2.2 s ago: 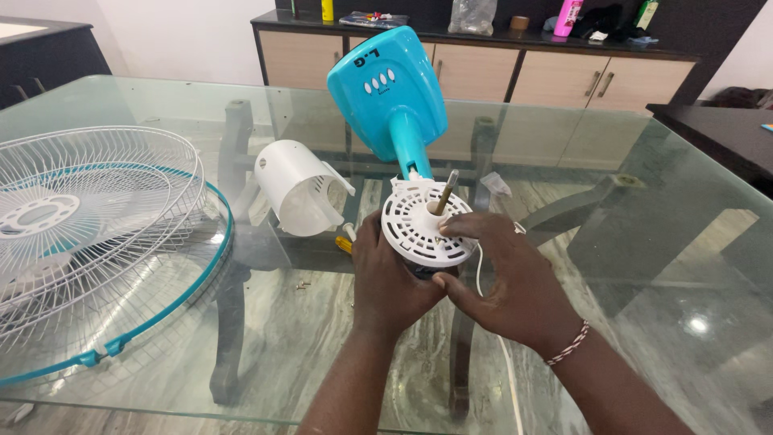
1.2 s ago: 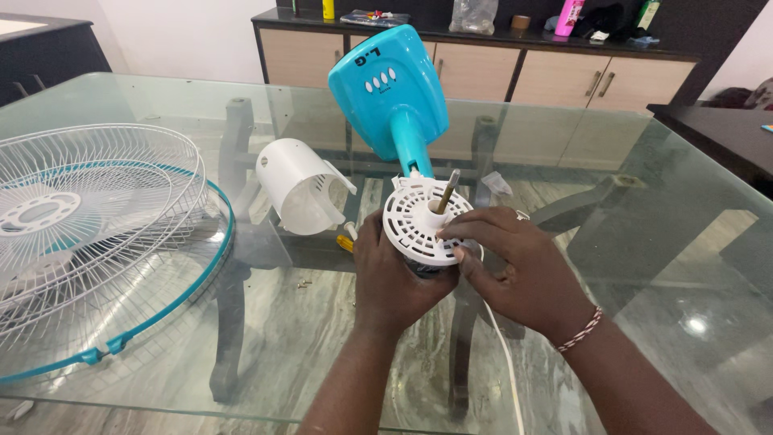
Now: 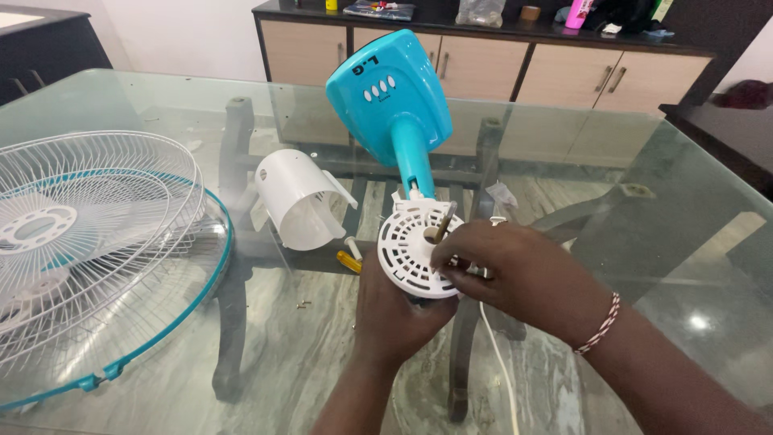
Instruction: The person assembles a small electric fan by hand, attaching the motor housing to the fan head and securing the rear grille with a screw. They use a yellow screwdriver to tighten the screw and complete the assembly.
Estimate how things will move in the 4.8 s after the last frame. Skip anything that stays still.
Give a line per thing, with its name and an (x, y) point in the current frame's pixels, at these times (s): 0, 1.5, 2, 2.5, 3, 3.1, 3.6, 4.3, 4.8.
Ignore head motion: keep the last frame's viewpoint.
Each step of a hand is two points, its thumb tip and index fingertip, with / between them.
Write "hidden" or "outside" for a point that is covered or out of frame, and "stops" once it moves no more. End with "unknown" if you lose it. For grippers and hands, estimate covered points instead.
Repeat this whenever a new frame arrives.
left hand: (456, 294)/(442, 243) (448, 295)/(396, 235) (446, 289)/(391, 233) (454, 300)/(395, 236) (454, 300)/(399, 243) (457, 302)/(399, 247) (448, 294)/(393, 247) stops
right hand: (450, 283)/(439, 265) (441, 281)/(447, 266) (440, 292)/(438, 261) (444, 309)/(449, 270) (452, 312)/(458, 278) (453, 313)/(458, 280) (447, 279)/(440, 259) (443, 294)/(433, 262) (448, 289)/(442, 263)

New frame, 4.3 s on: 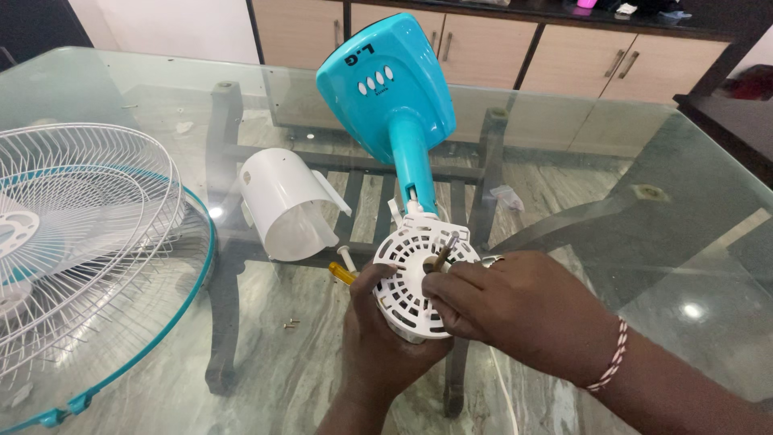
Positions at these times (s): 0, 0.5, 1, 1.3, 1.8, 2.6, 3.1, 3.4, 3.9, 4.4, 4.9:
round white slotted motor cover: (426, 278) (433, 278) (428, 278) (424, 272) (431, 272) (425, 273) (424, 268) (431, 262) (431, 267) (424, 272) (425, 276)
small metal screw: hidden hidden (476, 283) (463, 261) (469, 260) (470, 264) (472, 255) (484, 253) (478, 247) (472, 251) (472, 258)
left hand: (459, 323)/(391, 265) (459, 322)/(392, 262) (459, 320)/(382, 254) (446, 321)/(381, 247) (445, 326)/(398, 255) (449, 316)/(385, 255) (442, 321)/(385, 256) (446, 319)/(378, 253) (456, 321)/(377, 234) (446, 322)/(373, 238) (446, 329)/(375, 242)
right hand: (446, 324)/(436, 287) (452, 319)/(445, 289) (477, 297)/(485, 281) (466, 272)/(470, 257) (471, 268)/(477, 255) (470, 275)/(480, 261) (472, 264)/(483, 251) (482, 257)/(496, 247) (480, 255)/(488, 242) (471, 260)/(479, 245) (471, 265)/(479, 252)

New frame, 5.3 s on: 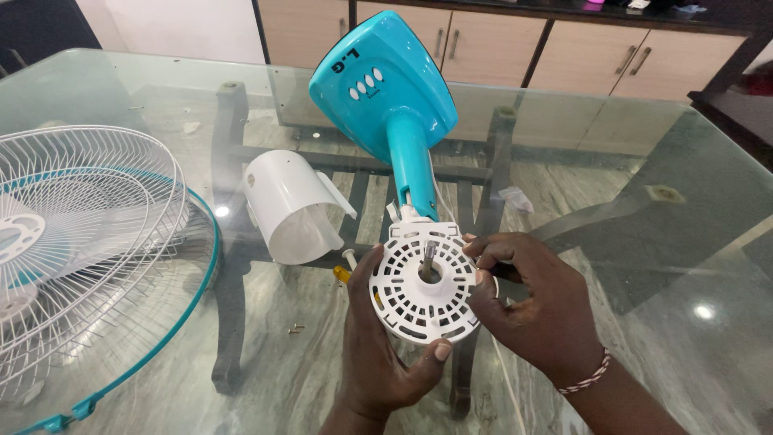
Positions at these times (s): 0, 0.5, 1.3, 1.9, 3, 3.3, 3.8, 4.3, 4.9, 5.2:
turquoise fan base with motor: (406, 143) (406, 144) (405, 146) (405, 146) (405, 141) (409, 139) (419, 132) (418, 140) stops
round white slotted motor cover: (425, 284) (424, 282) (426, 285) (424, 283) (433, 281) (435, 279) (435, 284) (426, 298) (429, 302) (436, 302)
small metal screw: (475, 268) (474, 268) (477, 273) (480, 271) (452, 231) (434, 224) (433, 235) (441, 237) (438, 241) (443, 246)
left hand: (443, 339)/(376, 250) (442, 336)/(376, 249) (457, 343)/(380, 248) (453, 339)/(376, 248) (463, 335)/(381, 245) (463, 336)/(384, 245) (458, 319)/(388, 243) (391, 298)/(361, 263) (388, 287)/(357, 256) (389, 287)/(357, 255)
right hand: (476, 277)/(482, 262) (476, 279)/(481, 264) (478, 284)/(483, 267) (479, 283)/(488, 266) (461, 230)/(453, 225) (445, 226)/(435, 219) (444, 242)/(430, 232) (454, 247)/(445, 233) (453, 253)/(446, 239) (460, 258)/(451, 244)

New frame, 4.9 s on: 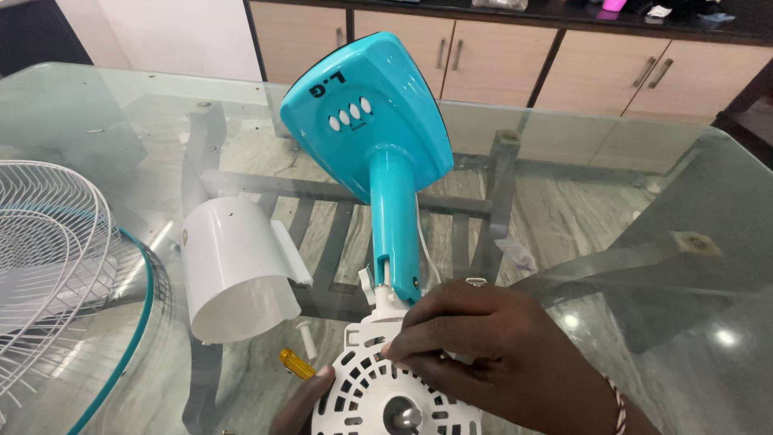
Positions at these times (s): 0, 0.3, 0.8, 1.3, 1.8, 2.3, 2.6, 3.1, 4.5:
turquoise fan base with motor: (393, 186) (397, 185) (396, 187) (394, 190) (383, 166) (385, 213) (377, 224) (378, 245) (403, 226)
round white slotted motor cover: (396, 393) (405, 394) (401, 389) (402, 393) (388, 385) (370, 399) (341, 404) (364, 407) (355, 400)
left hand: (345, 373)/(314, 326) (347, 373)/(314, 326) (354, 373)/(318, 328) (357, 368)/(322, 325) (384, 428)/(312, 343) outside/(295, 344) outside/(285, 345) outside/(310, 354) outside/(395, 386)
right hand: (407, 372)/(398, 354) (419, 375)/(407, 356) (415, 391)/(405, 376) (421, 400)/(412, 384) (402, 362)/(394, 340) (395, 364)/(374, 344) (357, 358)/(361, 335) (379, 359)/(370, 347) (367, 382)/(367, 367)

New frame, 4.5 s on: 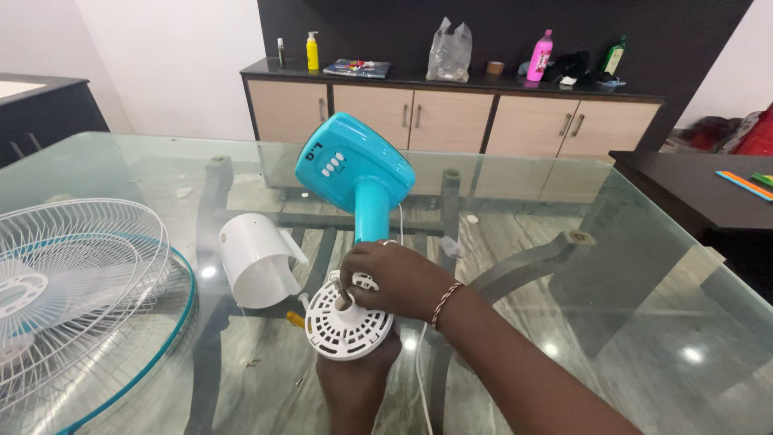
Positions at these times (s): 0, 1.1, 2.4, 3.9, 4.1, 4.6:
turquoise fan base with motor: (372, 205) (483, 240) (482, 233) (467, 224) stops
round white slotted motor cover: (348, 317) (356, 297) (344, 266) (343, 269) stops
left hand: (395, 335)/(373, 309) (364, 349)/(368, 299) (368, 283)/(334, 249) (351, 266)/(334, 250) (350, 268)/(335, 252) (353, 276)/(338, 251)
right hand: (355, 294)/(354, 286) (379, 282)/(381, 270) (365, 253)/(364, 247) (365, 260)/(357, 251) (360, 253)/(360, 248) (365, 247)/(361, 250)

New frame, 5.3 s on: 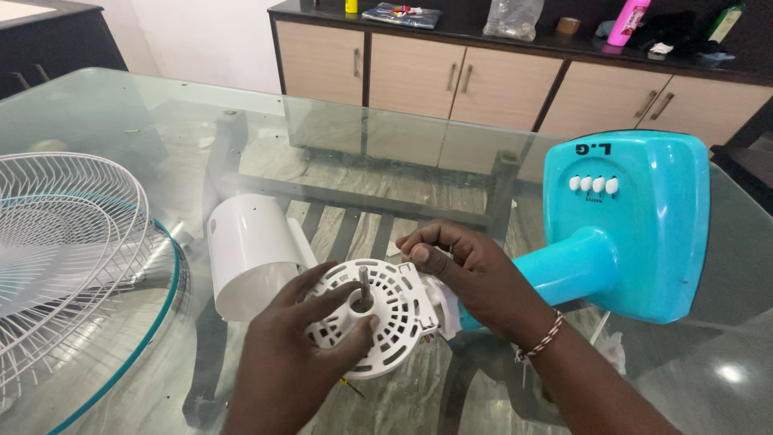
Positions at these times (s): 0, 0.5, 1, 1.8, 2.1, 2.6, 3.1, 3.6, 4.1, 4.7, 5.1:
turquoise fan base with motor: (565, 266) (561, 266) (559, 266) (556, 268) (556, 266) (557, 268) (557, 269) (556, 270) (554, 272) (552, 269) (548, 269)
small metal screw: (405, 257) (402, 255) (395, 267) (387, 285) (384, 285) (383, 295) (383, 274) (394, 275) (388, 303) (387, 298) (382, 289)
left hand: (371, 325)/(360, 284) (372, 333)/(363, 285) (376, 323)/(358, 287) (377, 317)/(355, 282) (376, 320)/(352, 288) (378, 322)/(354, 282) (383, 327)/(354, 289) (382, 338)/(360, 292) (379, 333)/(360, 290) (377, 328)/(354, 290) (373, 314)/(347, 283)
right hand: (416, 250)/(403, 256) (420, 243)/(404, 247) (403, 258)/(390, 263) (390, 276)/(387, 284) (386, 276)/(385, 280) (394, 304)/(389, 286) (393, 270)/(386, 264) (406, 280)/(400, 263) (399, 310)/(388, 298) (398, 303)/(388, 292) (388, 298)/(386, 289)

